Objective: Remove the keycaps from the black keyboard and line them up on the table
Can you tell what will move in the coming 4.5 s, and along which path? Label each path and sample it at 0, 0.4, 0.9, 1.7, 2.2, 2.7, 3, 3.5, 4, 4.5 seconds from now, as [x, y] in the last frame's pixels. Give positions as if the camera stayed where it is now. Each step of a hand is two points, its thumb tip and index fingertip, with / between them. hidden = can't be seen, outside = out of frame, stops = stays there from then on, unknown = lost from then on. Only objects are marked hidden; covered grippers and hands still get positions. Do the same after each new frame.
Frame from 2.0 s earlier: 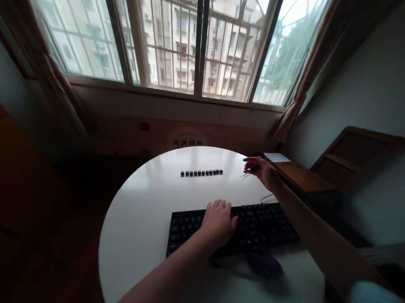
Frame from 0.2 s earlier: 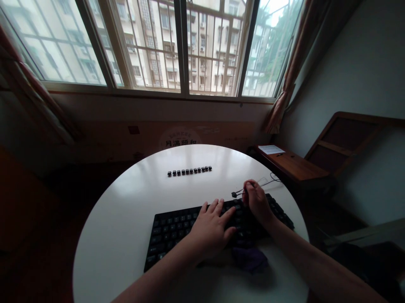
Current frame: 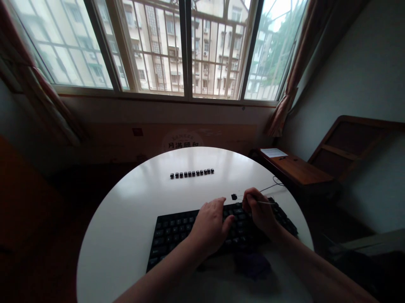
wire keycap puller: [251, 200] [247, 214] [255, 216] hidden hidden hidden hidden [257, 189] [250, 195] [245, 196]
black keycap: [234, 197] [225, 203] [222, 203] [229, 176] [215, 169] stops
left hand: [231, 217]/[226, 199] [226, 208]/[227, 209] [222, 207]/[223, 212] [222, 211]/[220, 199] [222, 217]/[218, 205] [222, 217]/[218, 204] [223, 217]/[218, 204] [234, 227]/[235, 211] [239, 230]/[239, 213] [236, 217]/[240, 218]
right hand: [247, 196]/[245, 203] [247, 216]/[238, 221] [248, 206]/[238, 202] [230, 179]/[228, 177] [215, 169]/[217, 169] [214, 170]/[216, 170] [215, 170]/[215, 167] [260, 174]/[249, 184] [248, 188]/[246, 195] [241, 191]/[241, 199]

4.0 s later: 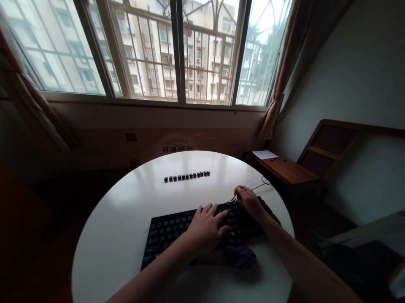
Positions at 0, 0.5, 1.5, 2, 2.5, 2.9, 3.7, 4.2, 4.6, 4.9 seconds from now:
wire keycap puller: [239, 194] [235, 196] [248, 207] [233, 206] hidden hidden hidden [247, 187] [243, 191] [241, 192]
black keycap: hidden [227, 205] [216, 197] [219, 199] [217, 171] [211, 174] stops
left hand: [229, 227]/[229, 212] [226, 215]/[230, 216] [217, 200]/[219, 205] [220, 203]/[223, 205] [218, 209]/[217, 210] [218, 210]/[215, 216] [219, 213]/[215, 218] [224, 214]/[223, 214] [231, 222]/[233, 212] [230, 221]/[234, 212]
right hand: [237, 188]/[235, 195] [231, 191]/[231, 199] [237, 199]/[231, 202] [225, 204]/[218, 201] [219, 172]/[219, 172] [211, 173]/[211, 171] [209, 169]/[211, 170] [248, 174]/[242, 185] [241, 186]/[239, 193] [239, 186]/[237, 194]

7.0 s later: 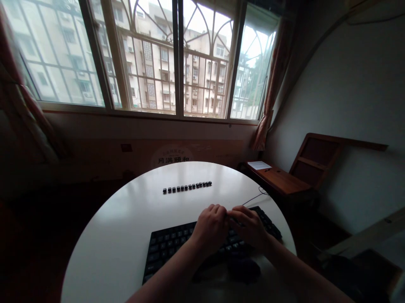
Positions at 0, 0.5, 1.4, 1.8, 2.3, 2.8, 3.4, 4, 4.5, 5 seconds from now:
wire keycap puller: [240, 224] hidden hidden [239, 173] [245, 200] [244, 202] [252, 201] [250, 227] hidden hidden
black keycap: [227, 215] [226, 191] [214, 183] stops
black keycap: hidden hidden hidden hidden hidden hidden [243, 204] [231, 218] [223, 211] [220, 180]
left hand: [226, 220]/[226, 222] [220, 219]/[217, 212] [221, 222]/[217, 220] [222, 221]/[217, 220] [222, 221]/[218, 221] [222, 221]/[219, 221] [223, 221]/[219, 220] [231, 219]/[231, 222] [229, 217]/[227, 220] [222, 218]/[224, 213]
right hand: [232, 220]/[228, 215] [227, 194]/[225, 193] [213, 185]/[213, 183] [239, 162]/[230, 168] [243, 196]/[241, 198] [240, 198]/[240, 205] [252, 193]/[250, 200] [254, 229]/[244, 237] [232, 220]/[222, 213] [223, 184]/[222, 182]

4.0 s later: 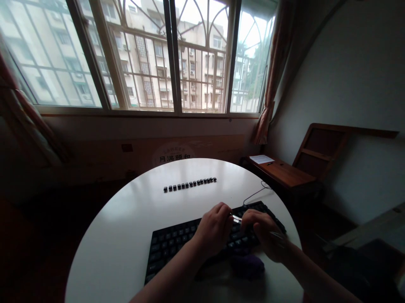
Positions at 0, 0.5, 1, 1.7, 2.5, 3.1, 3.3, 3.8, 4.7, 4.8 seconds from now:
wire keycap puller: [252, 225] hidden hidden hidden [253, 196] [250, 199] [258, 196] [252, 220] [248, 193] hidden
black keycap: [231, 216] [223, 210] [221, 177] [216, 178] stops
black keycap: hidden hidden hidden hidden hidden hidden [246, 202] [230, 215] [225, 191] [226, 180]
left hand: [232, 217]/[232, 220] [230, 214]/[228, 217] [224, 215]/[225, 210] [225, 214]/[226, 207] [227, 219]/[223, 208] [226, 219]/[223, 210] [226, 219]/[223, 209] [233, 214]/[231, 221] [217, 203]/[218, 214] [218, 206]/[218, 216]
right hand: [256, 227]/[246, 235] [233, 217]/[223, 210] [224, 181]/[222, 178] [219, 182]/[217, 178] [249, 184]/[252, 194] [248, 193]/[250, 205] [261, 185]/[259, 197] [255, 218]/[253, 232] [228, 195]/[227, 191] [227, 184]/[227, 182]

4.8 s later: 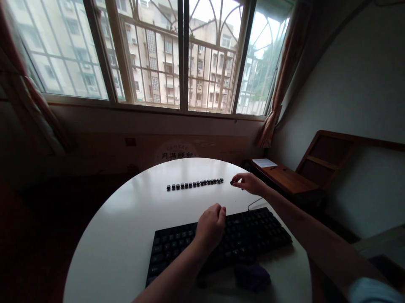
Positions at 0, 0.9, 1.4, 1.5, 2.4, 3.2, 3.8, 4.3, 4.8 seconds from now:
wire keycap puller: hidden hidden hidden [235, 166] [167, 227] [162, 235] [168, 226] [180, 205] [178, 206]
black keycap: hidden hidden hidden hidden hidden hidden [156, 235] [163, 196] [166, 192]
left hand: [223, 209]/[223, 219] [226, 210]/[225, 221] [227, 211]/[226, 222] [222, 202]/[220, 214] [157, 254]/[159, 241] [157, 254]/[158, 245] [156, 244]/[161, 234] [163, 200]/[165, 196] [166, 196]/[165, 191]
right hand: [233, 186]/[232, 184] [227, 182]/[225, 180] [227, 169]/[228, 173] [233, 158]/[229, 166] [161, 224]/[165, 230] [154, 244]/[159, 247] [161, 226]/[164, 232] [181, 197]/[181, 207] [179, 198]/[179, 209]

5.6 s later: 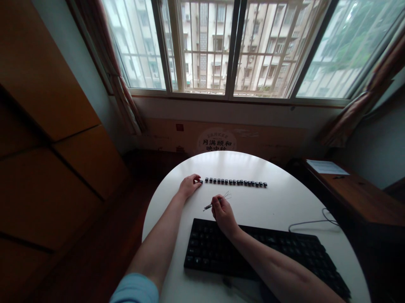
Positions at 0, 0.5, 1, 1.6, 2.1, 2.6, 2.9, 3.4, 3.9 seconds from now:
wire keycap puller: [214, 203] [209, 214] [209, 216] [200, 227] [207, 225] [209, 223] hidden hidden hidden
black keycap: hidden hidden hidden hidden [198, 222] [196, 211] [200, 211] [207, 185] [206, 184]
left hand: [200, 184]/[201, 180] [193, 204]/[195, 202] [195, 235]/[200, 227] [196, 235]/[198, 227] [198, 225]/[201, 220] [199, 213]/[202, 207] [201, 211]/[200, 199] [195, 186]/[196, 180] [201, 184]/[203, 182]
right hand: [214, 197]/[214, 205] [202, 216]/[207, 223] [203, 216]/[206, 223] [195, 235]/[201, 234] [207, 225]/[206, 231] [203, 221]/[195, 220] [203, 216]/[199, 210] [209, 186]/[207, 185] [206, 184]/[206, 183]

